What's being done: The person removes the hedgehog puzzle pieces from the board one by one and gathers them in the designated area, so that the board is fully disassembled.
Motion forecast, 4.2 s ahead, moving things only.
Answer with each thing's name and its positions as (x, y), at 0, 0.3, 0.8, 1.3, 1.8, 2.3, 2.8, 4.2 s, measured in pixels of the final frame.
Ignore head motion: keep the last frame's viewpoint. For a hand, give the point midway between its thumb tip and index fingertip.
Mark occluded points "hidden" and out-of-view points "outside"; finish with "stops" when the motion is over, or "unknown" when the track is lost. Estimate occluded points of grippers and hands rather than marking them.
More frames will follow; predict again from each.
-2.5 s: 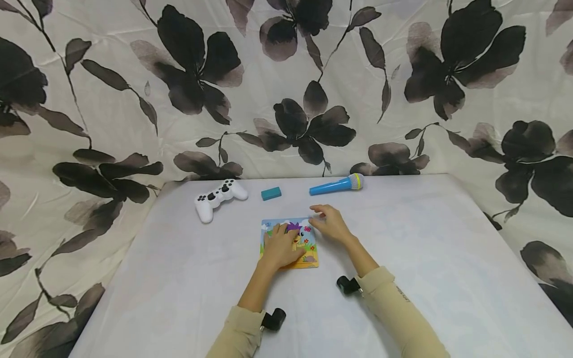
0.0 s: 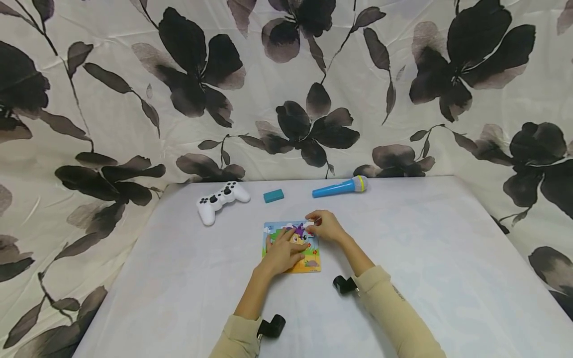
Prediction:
light blue puzzle piece with pink butterfly: (307, 230) (311, 228) (348, 216) (385, 215) (389, 220) stops
right hand: (298, 223) (302, 222) (338, 208) (374, 207) (379, 211) (379, 213) (380, 211) (276, 230)

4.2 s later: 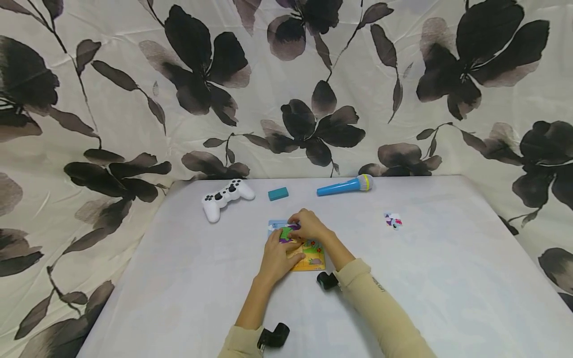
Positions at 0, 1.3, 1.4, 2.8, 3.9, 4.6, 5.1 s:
puzzle piece with purple spikes and green tab: (292, 228) (292, 228) (292, 228) (295, 227) (368, 218) stops
right hand: (280, 229) (280, 225) (280, 225) (285, 220) (358, 209) stops

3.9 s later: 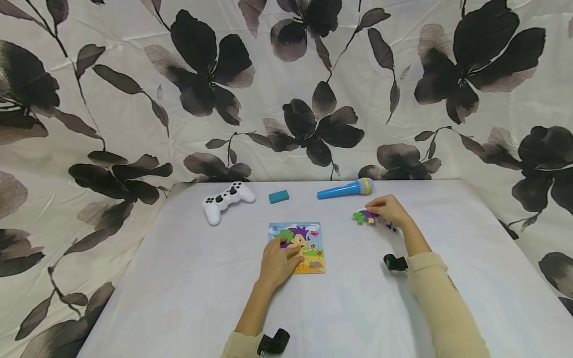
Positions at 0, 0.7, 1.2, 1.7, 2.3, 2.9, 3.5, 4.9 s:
right hand: (357, 208) (360, 206) (357, 206) (357, 204) (319, 210) (278, 219) (274, 222) (276, 224)

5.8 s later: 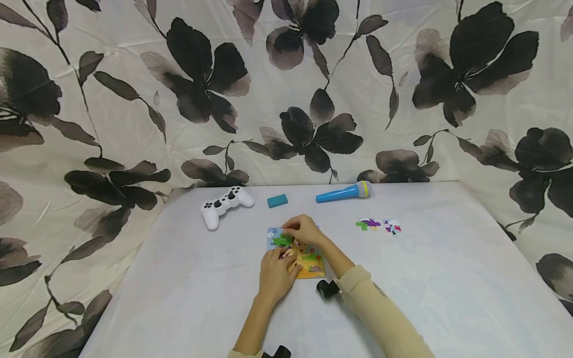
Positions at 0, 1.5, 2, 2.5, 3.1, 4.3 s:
puzzle piece with blue sky and green treetop: (278, 237) (343, 222) stops
right hand: (275, 229) (339, 212) (337, 214) (333, 216) (300, 237) (299, 248)

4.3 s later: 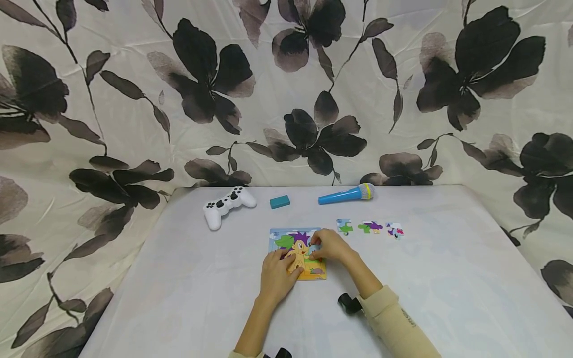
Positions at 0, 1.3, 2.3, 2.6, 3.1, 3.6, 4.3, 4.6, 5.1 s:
puzzle piece with hedgehog snout and flowers: (312, 253) (312, 252) (313, 251) (313, 251) (312, 251) (313, 247) (377, 242) (395, 244) (401, 248)
right hand: (302, 251) (302, 250) (306, 248) (306, 250) (306, 250) (308, 244) (372, 236) (390, 239) (395, 242)

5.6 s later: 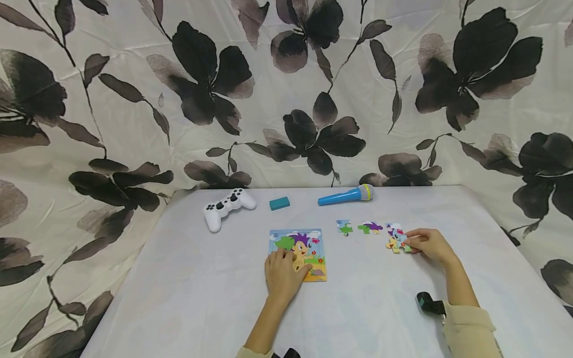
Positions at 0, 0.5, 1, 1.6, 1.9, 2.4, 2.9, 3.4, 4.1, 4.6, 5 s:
left hand: (295, 258) (294, 258) (294, 259) (292, 262) (291, 265) (290, 267) (289, 270) stops
right hand: (395, 238) (395, 240) (395, 238) (343, 231) (308, 237) (285, 245) (284, 245) (286, 248) (285, 247) (285, 247) (285, 242)

